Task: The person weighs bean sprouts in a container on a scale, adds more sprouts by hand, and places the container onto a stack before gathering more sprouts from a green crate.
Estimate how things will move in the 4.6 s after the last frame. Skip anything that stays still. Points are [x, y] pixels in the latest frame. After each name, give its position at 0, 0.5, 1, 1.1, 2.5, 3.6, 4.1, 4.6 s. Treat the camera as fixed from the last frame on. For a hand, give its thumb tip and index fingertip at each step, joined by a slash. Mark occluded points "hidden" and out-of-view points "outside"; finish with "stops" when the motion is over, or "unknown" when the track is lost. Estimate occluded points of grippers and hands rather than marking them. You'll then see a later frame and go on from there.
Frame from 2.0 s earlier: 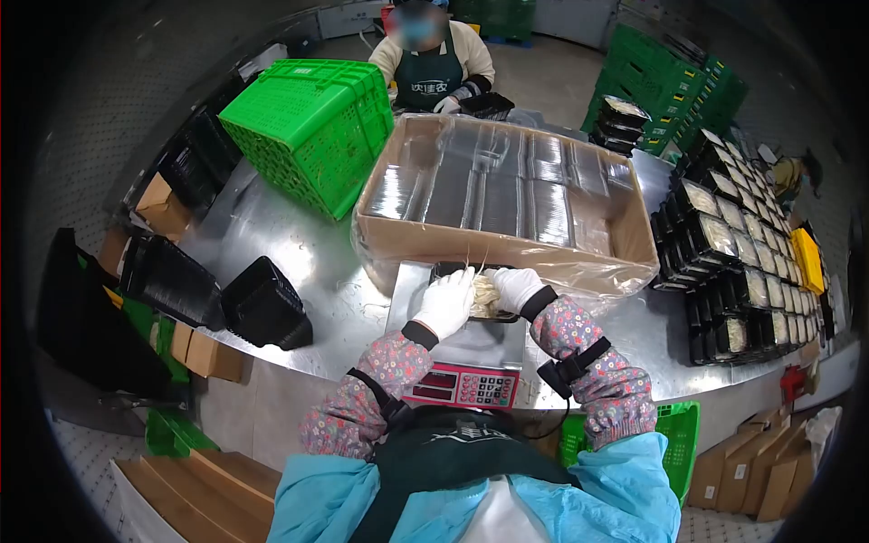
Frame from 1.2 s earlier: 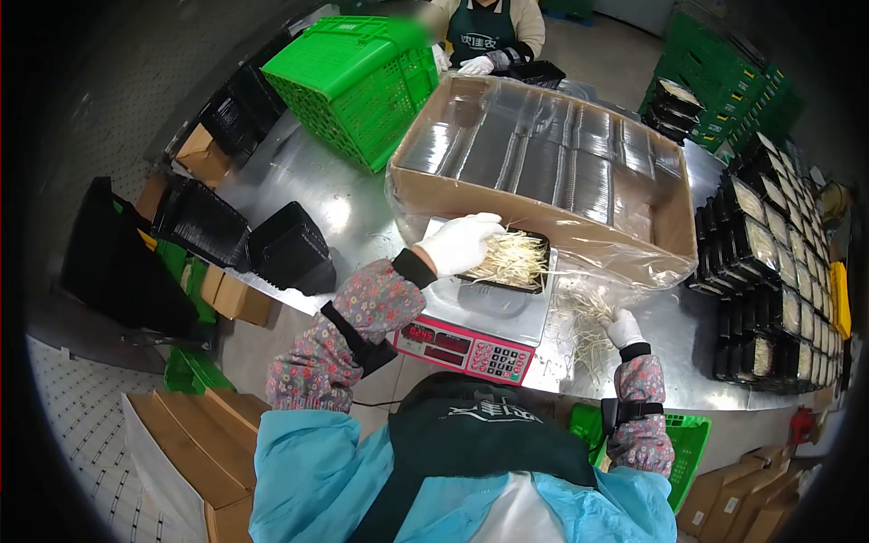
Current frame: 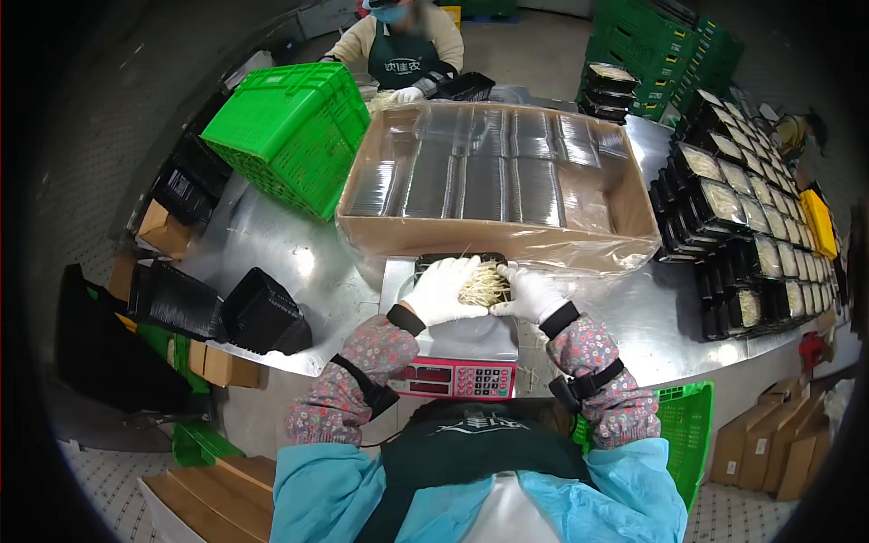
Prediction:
clear plastic lid: hidden hidden hidden hidden hidden [536, 191] [450, 278] [425, 287]
left hand: [482, 307]/[473, 252] [475, 303]/[473, 252] [439, 290]/[422, 259] [445, 290]/[433, 262] [476, 283]/[477, 260] [463, 276]/[466, 252] [362, 219]/[408, 218] [369, 272]/[359, 250]
right hand: [496, 303]/[505, 257] [556, 288]/[551, 281] [463, 280]/[456, 262] [457, 291]/[452, 262] [468, 275]/[480, 248] [542, 217]/[540, 212] [512, 277]/[493, 268] [480, 288]/[477, 277]

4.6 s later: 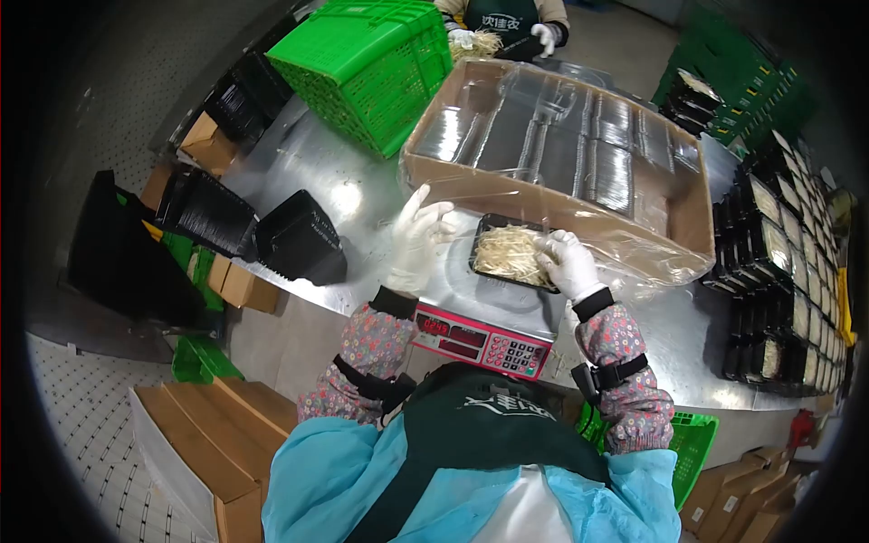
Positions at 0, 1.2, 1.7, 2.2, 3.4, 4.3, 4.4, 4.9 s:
black plastic tray of bean sprouts: [517, 254] [517, 254] [517, 254] [518, 254] [604, 319] [783, 360] stops
clear plastic lid: [486, 244] [490, 212] [524, 249] [517, 251] [599, 315] [785, 360] stops
left hand: [434, 214]/[425, 190] [415, 217]/[408, 195] [459, 249]/[442, 209] [484, 221]/[484, 215] [563, 308]/[559, 297] [616, 359]/[631, 337] [593, 319]/[604, 297] [297, 242]/[290, 230]
right hand: [539, 259]/[539, 247] [545, 232]/[546, 230] [606, 263]/[607, 238] [562, 235]/[566, 226] [637, 334]/[637, 323] [780, 377]/[770, 377] [768, 387]/[759, 381] [730, 375]/[730, 365]

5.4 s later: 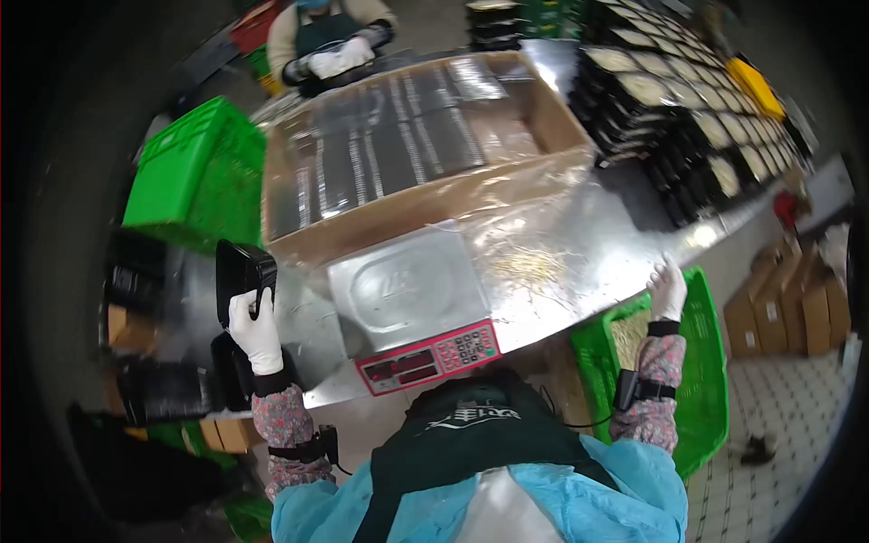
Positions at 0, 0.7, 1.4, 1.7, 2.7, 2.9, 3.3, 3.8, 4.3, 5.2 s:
black plastic tray: [244, 282] [561, 245] [564, 252] [564, 252] [564, 252] [564, 252] [564, 252] [564, 252] [534, 248] [427, 264]
handful of bean sprouts: hidden hidden [644, 385] [639, 390] [655, 393] [653, 381] [650, 373] [648, 365] [682, 353] [419, 267]
left hand: [268, 292]/[261, 294] [629, 300]/[646, 275] [639, 383]/[668, 365] [625, 391]/[646, 378] [642, 374]/[657, 382] [640, 372]/[655, 368] [680, 308]/[681, 296] [522, 229]/[495, 209] [501, 225]/[501, 224] [410, 272]/[385, 246]
right hand: [670, 263]/[664, 254] [712, 445]/[712, 443] [632, 401]/[662, 386] [624, 410]/[650, 388] [664, 393]/[664, 393] [644, 396]/[651, 383] [633, 386]/[653, 374] [639, 385]/[654, 371] [668, 373]/[687, 349] [428, 269]/[415, 249]

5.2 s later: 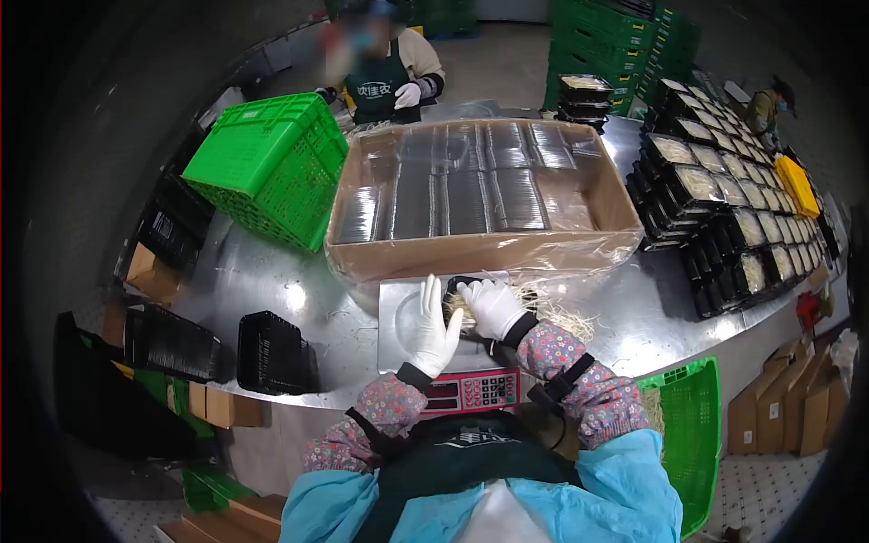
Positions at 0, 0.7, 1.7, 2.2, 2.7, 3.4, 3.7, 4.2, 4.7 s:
black plastic tray: [478, 305] [474, 307] [471, 310] [471, 310] [471, 310] [470, 316] [468, 315] [470, 311] [431, 328]
handful of bean sprouts: [474, 307] [483, 307] [471, 313] [471, 313] [471, 313] [471, 317] [467, 316] [455, 322] [443, 327]
small pinch of bean sprouts: hidden hidden [559, 314] [492, 259] [475, 299] hidden hidden hidden hidden
left hand: [462, 309]/[444, 280] [461, 313]/[459, 289] [462, 304]/[450, 276] [431, 305]/[428, 267] [386, 308]/[379, 285] [448, 317]/[452, 290] [399, 289]/[387, 266] [476, 321]/[474, 299] [445, 331]/[438, 308]
right hand: [477, 310]/[470, 290] [515, 308]/[516, 301] [569, 309]/[572, 305] [519, 275]/[515, 265] [506, 290]/[503, 263] [489, 309]/[478, 278] [551, 277]/[548, 255] [457, 318]/[477, 284] [488, 287]/[490, 256]

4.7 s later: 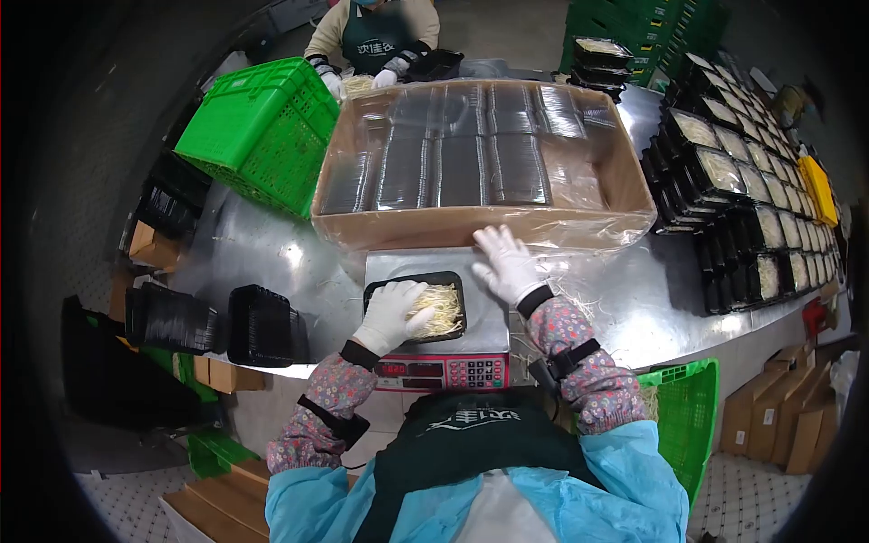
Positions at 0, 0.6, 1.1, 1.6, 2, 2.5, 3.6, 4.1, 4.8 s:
black plastic tray: [415, 308] [457, 287] [465, 285] stops
clear plastic lid: hidden hidden hidden hidden hidden hidden [521, 166] [513, 189] [427, 319]
handful of bean sprouts: [428, 308] [471, 289] stops
left hand: [428, 313]/[423, 287] [472, 292]/[467, 267] [385, 261]/[389, 245] [386, 299]/[380, 274] [433, 297]/[411, 260] [438, 300]/[435, 268] [431, 276]/[421, 246] [365, 296]/[366, 276] [380, 272]/[393, 256]
right hand: [479, 267]/[483, 233] [557, 320]/[561, 294] [571, 298]/[572, 295] [578, 278]/[577, 275] [456, 278]/[461, 275] [566, 265]/[564, 260] [526, 199]/[521, 181] [538, 200]/[541, 194] [519, 331]/[489, 290]

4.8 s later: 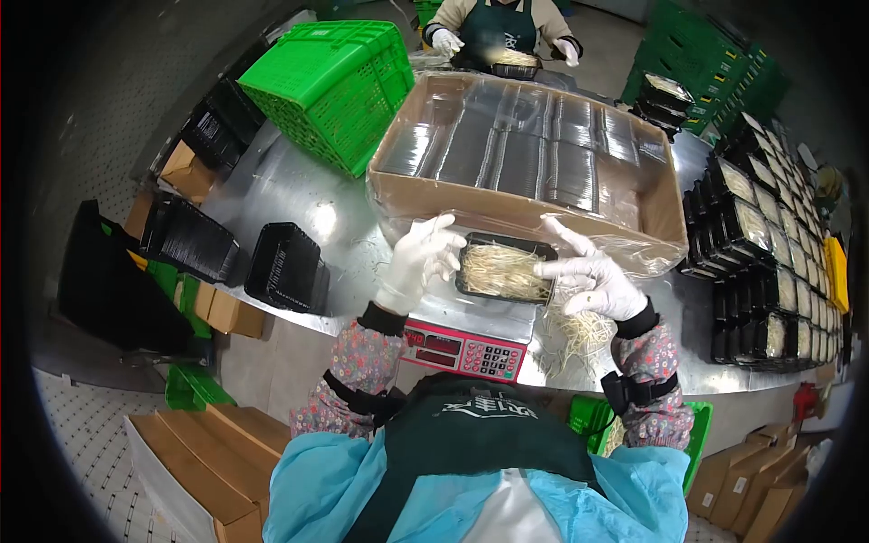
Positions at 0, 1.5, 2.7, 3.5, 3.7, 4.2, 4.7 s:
black plastic tray: [505, 269] [510, 270] [787, 332] [787, 333] [787, 333] [787, 333] hidden
clear plastic lid: [502, 262] [514, 267] [790, 331] [789, 333] [789, 333] [789, 333] hidden
black plastic tray: [282, 266] [282, 266] [282, 266] [269, 246] [343, 172] [624, 330] [625, 335]
handful of bean sprouts: [504, 270] [511, 270] [789, 332] [789, 334] [789, 334] [789, 334] hidden
left hand: [439, 229]/[450, 221] [465, 292]/[466, 288] [514, 242]/[515, 230] [268, 260]/[260, 265] [346, 203]/[335, 201] [600, 341]/[609, 339] [627, 480]/[647, 476]
right hand: [561, 311]/[544, 265] [545, 298]/[558, 295] [791, 350]/[780, 351] [719, 344]/[715, 333] [705, 378]/[703, 365] outside [617, 525]/[630, 527]

